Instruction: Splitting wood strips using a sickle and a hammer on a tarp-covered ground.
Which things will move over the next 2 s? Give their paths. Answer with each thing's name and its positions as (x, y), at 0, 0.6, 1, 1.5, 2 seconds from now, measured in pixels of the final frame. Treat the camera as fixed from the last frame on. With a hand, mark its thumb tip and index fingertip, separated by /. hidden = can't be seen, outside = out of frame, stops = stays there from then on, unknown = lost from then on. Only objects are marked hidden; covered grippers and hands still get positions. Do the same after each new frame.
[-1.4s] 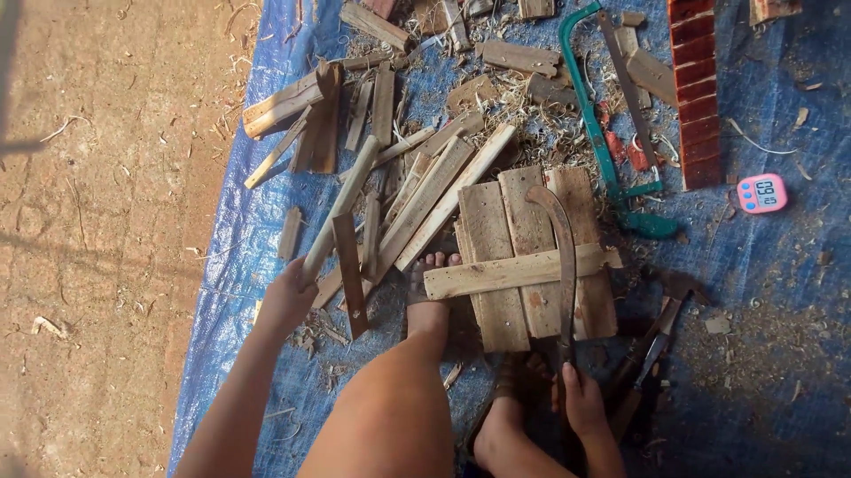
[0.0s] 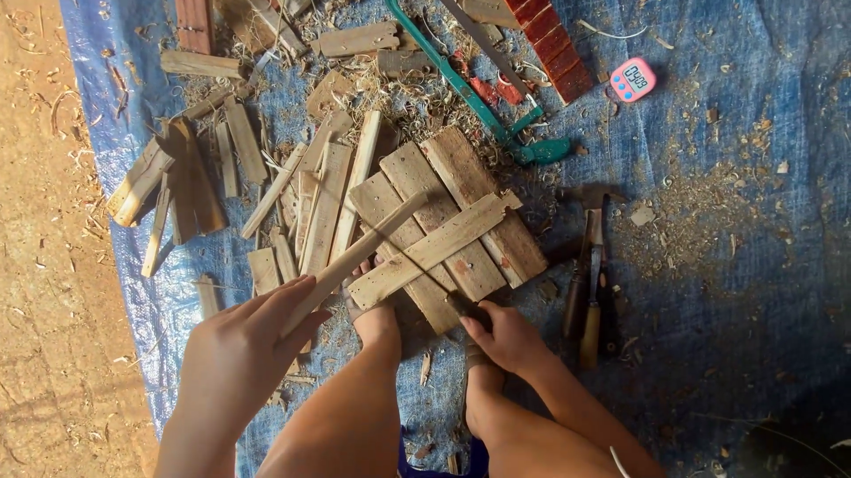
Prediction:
curved metal sickle: (410, 259) (406, 254) (420, 243) (423, 255) (387, 257)
left hand: (316, 320)/(310, 281) (331, 327)/(327, 289) (336, 320)/(329, 290) (340, 324)/(337, 293) (329, 312)/(318, 288)
right hand: (468, 324)/(474, 327) (477, 316)/(488, 318) (485, 311)/(491, 319) (480, 317)/(488, 324) (467, 322)/(483, 319)

